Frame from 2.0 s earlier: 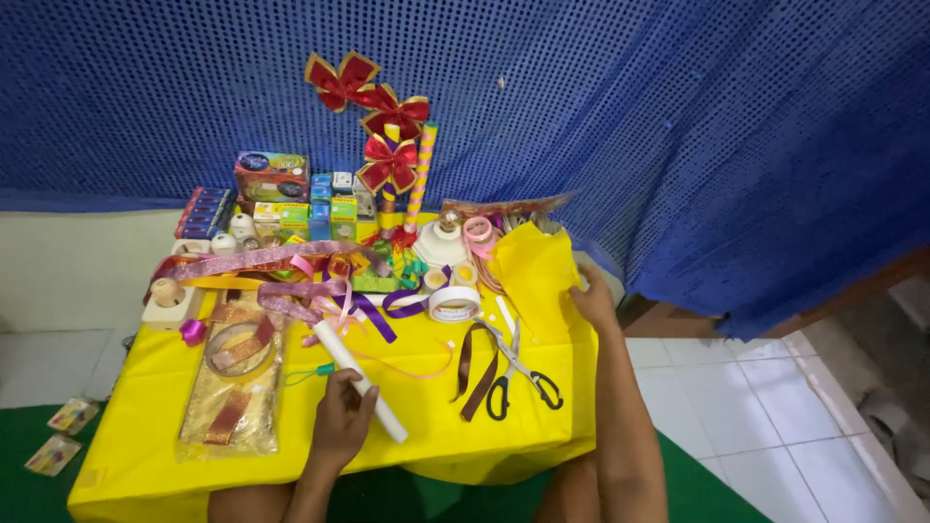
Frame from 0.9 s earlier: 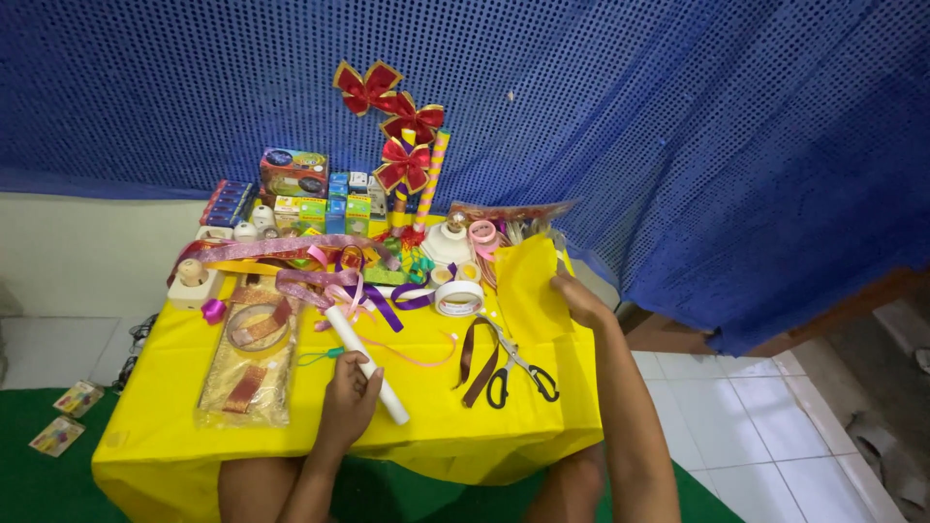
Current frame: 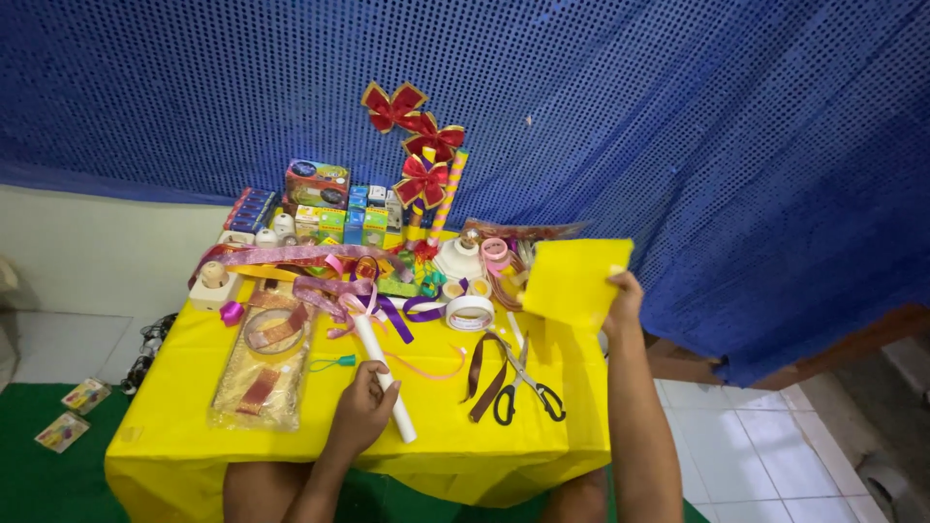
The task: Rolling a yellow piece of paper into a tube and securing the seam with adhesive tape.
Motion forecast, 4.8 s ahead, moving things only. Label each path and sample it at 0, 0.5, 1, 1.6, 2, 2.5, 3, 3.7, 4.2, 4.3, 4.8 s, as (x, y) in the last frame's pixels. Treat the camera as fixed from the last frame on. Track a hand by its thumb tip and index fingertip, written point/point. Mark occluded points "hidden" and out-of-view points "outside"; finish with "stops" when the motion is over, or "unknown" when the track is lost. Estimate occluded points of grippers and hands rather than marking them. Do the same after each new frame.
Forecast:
yellow paper sheet: (575, 282) (595, 251) (597, 252) (445, 403) (456, 380) (445, 383) (438, 409) (435, 426) (438, 435) (440, 434) (410, 408)
white tube: (385, 376) (385, 377) (380, 373) (337, 370) (332, 373) (337, 368) (379, 415) (399, 334) (404, 334) (410, 334) (461, 363)
left hand: (398, 383)/(389, 380) (398, 384)/(388, 379) (391, 378)/(381, 378) (346, 379)/(331, 374) (340, 378)/(323, 373) (340, 369)/(354, 361) (355, 410)/(391, 389) (404, 384)/(411, 366) (415, 392)/(423, 372) (420, 394)/(429, 374) (377, 376)/(379, 374)
right hand: (608, 280)/(593, 255) (636, 250)/(622, 219) (642, 269)/(628, 231) (475, 375)/(468, 357) (478, 363)/(470, 324) (476, 399)/(481, 357) (467, 425)/(481, 376) (482, 382)/(450, 370) (458, 388)/(439, 371) (455, 392)/(439, 373) (447, 403)/(450, 373)

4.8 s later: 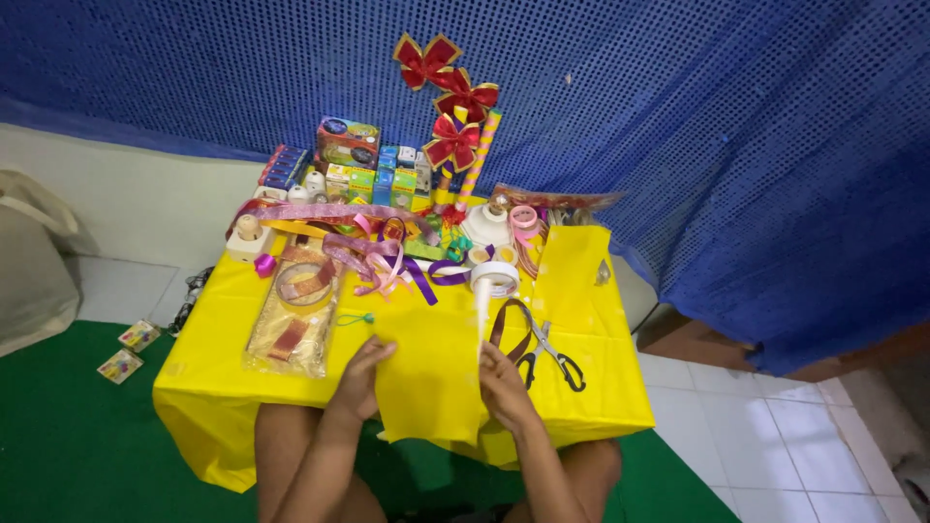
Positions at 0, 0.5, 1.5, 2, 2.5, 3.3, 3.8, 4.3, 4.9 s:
yellow paper sheet: (429, 370) (412, 360) (412, 373) (433, 380) (438, 383) (442, 390) (431, 381) stops
white tube: (481, 331) (484, 352) (481, 356) (477, 325) (456, 330) (478, 306) (494, 324) (517, 311) (518, 321)
brown ribbon: (517, 320) (517, 320) (517, 320) (517, 320) (517, 320) (517, 320) (515, 312) (501, 329) (502, 327)
thin pink ribbon: hidden hidden hidden hidden (426, 341) (438, 309) stops
left hand: (397, 337)/(400, 336) (371, 331)/(381, 318) (371, 352)/(383, 329) (332, 365)/(366, 352) (378, 395)/(379, 363) (391, 396)/(385, 365) (379, 386)/(371, 359) stops
right hand: (465, 369)/(470, 340) (459, 366)/(467, 363) (452, 381)/(467, 372) (478, 361)/(478, 352) (465, 351)/(462, 344) (475, 336)/(475, 299) (495, 351)/(491, 345) (522, 336)/(511, 304) (520, 337)/(514, 322)

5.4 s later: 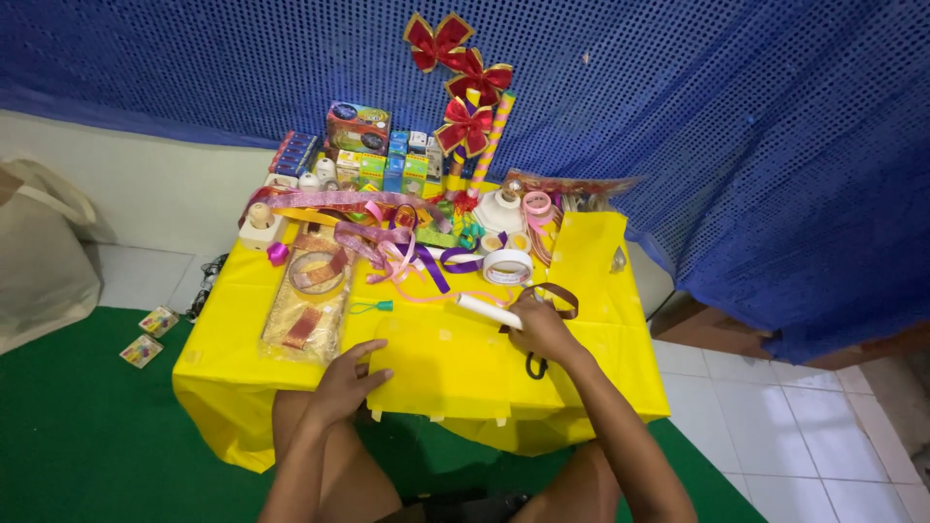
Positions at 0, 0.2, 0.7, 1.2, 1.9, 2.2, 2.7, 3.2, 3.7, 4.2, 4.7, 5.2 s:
white tube: (506, 318) (519, 307) (526, 304) (457, 352) (464, 342) (461, 342) (460, 338) (482, 322) (472, 310) (460, 319) stops
left hand: (392, 370)/(385, 339) (393, 369)/(385, 338) (397, 368)/(389, 332) (398, 373)/(393, 333) (407, 345)/(397, 307) (419, 355)/(420, 315) (427, 346)/(432, 299) (412, 332)/(425, 303) (411, 330)/(421, 307) (404, 331)/(411, 312) stops
right hand: (512, 331)/(506, 322) (522, 324)/(521, 309) (518, 320)/(525, 304) (465, 367)/(463, 353) (476, 357)/(468, 340) (472, 352)/(463, 337) (469, 350)/(460, 333) (485, 337)/(480, 316) (481, 320)/(473, 303) (468, 331)/(459, 316) stops

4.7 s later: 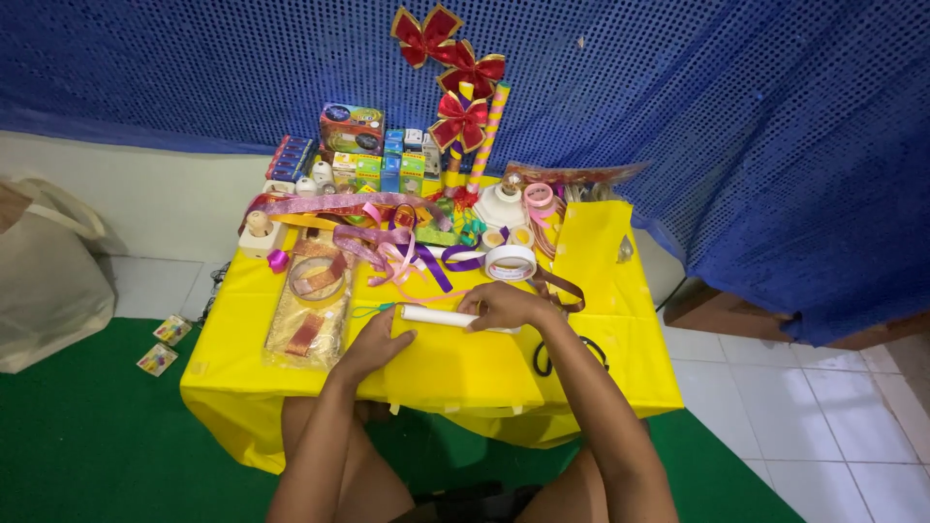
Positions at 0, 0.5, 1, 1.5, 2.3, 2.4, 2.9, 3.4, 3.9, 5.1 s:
left hand: (410, 332)/(418, 308) (408, 331)/(416, 312) (412, 333)/(419, 314) (421, 320)/(423, 321) (409, 314)/(410, 319) (409, 314)/(410, 319) (408, 310)/(410, 315) (408, 307)/(409, 314) (407, 309)/(412, 313) (413, 331)/(411, 313)
right hand: (471, 332)/(461, 314) (466, 330)/(457, 315) (466, 330)/(457, 315) (465, 331)/(454, 313) (512, 334)/(499, 303) (510, 335)/(496, 303) (517, 323)/(504, 302) (519, 317)/(517, 298) (521, 315)/(519, 299) (517, 337)/(517, 319)

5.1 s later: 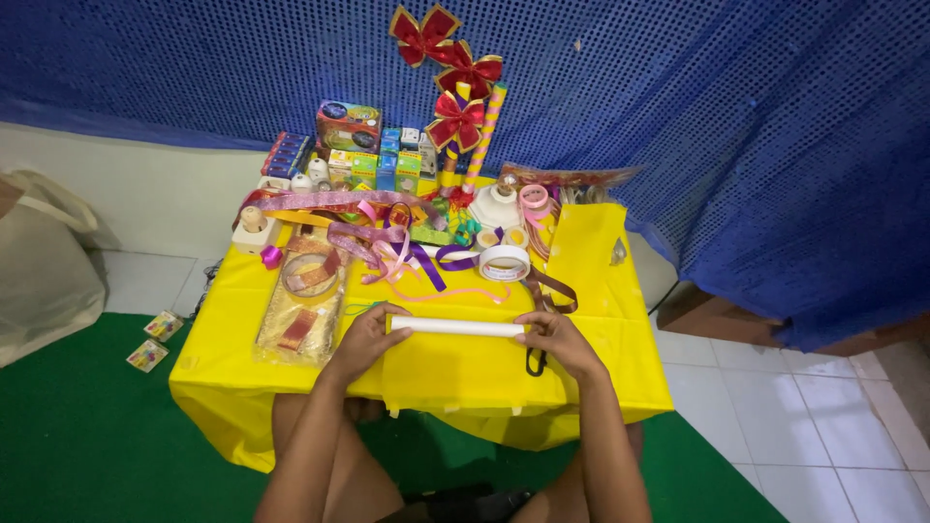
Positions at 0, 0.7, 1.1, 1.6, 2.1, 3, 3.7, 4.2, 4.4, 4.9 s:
yellow paper sheet: (455, 365) (461, 373) (455, 366) (453, 366) (454, 366) (453, 362) (461, 368) (482, 410) (485, 428) (485, 420)
white tube: (456, 327) (459, 334) (454, 329) (453, 334) (454, 334) (456, 327) (461, 333) (481, 367) (488, 385) (489, 383)
left hand: (409, 331)/(408, 312) (412, 341)/(419, 328) (404, 341)/(416, 324) (399, 344)/(410, 332) (400, 342)/(411, 328) (404, 330)/(413, 318) (403, 346)/(413, 332) (414, 388)/(416, 371) (419, 403)/(418, 388) (419, 401)/(428, 381)
right hand: (513, 339)/(513, 320) (510, 341)/(510, 324) (507, 340)/(506, 323) (505, 345)/(502, 328) (501, 349)/(496, 321) (501, 341)/(497, 323) (517, 341)/(519, 321) (551, 373)/(560, 350) (563, 391)/(574, 370) (566, 388)/(573, 372)

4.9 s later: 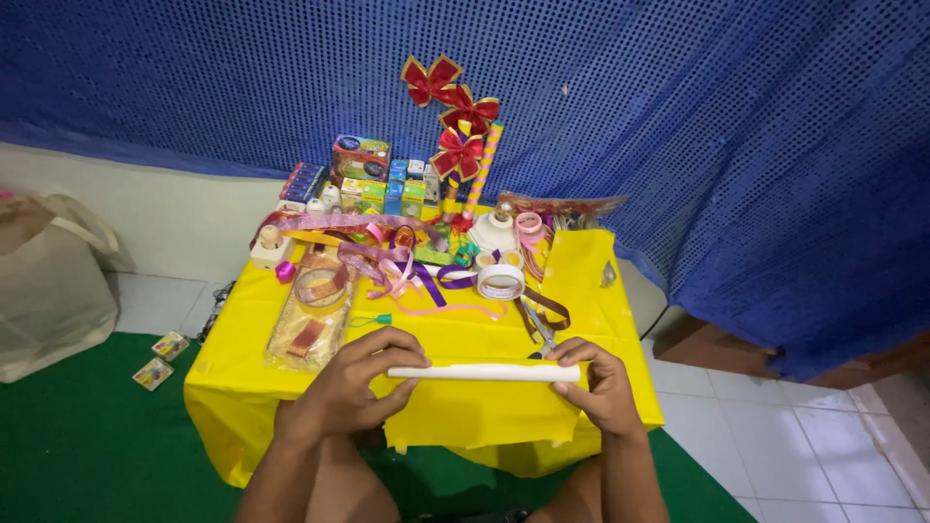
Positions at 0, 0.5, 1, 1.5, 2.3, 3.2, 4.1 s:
yellow paper sheet: (480, 407) (479, 395) (471, 388) (504, 353) (493, 362) (496, 377) (504, 375)
white tube: (484, 373) (470, 358) (465, 353) (462, 330) (453, 332) (464, 343) (475, 352)
left hand: (420, 385)/(429, 366) (463, 379)/(473, 339) (445, 353)/(465, 339) (453, 333)/(456, 320) (452, 347)/(450, 319) (461, 368)/(459, 373) (466, 372)/(453, 355)
right hand: (554, 382)/(561, 367) (523, 373)/(526, 358) (512, 369)/(520, 339) (524, 371)/(538, 342) (514, 376)/(518, 341) (517, 389)/(520, 346) (518, 386)/(521, 353)

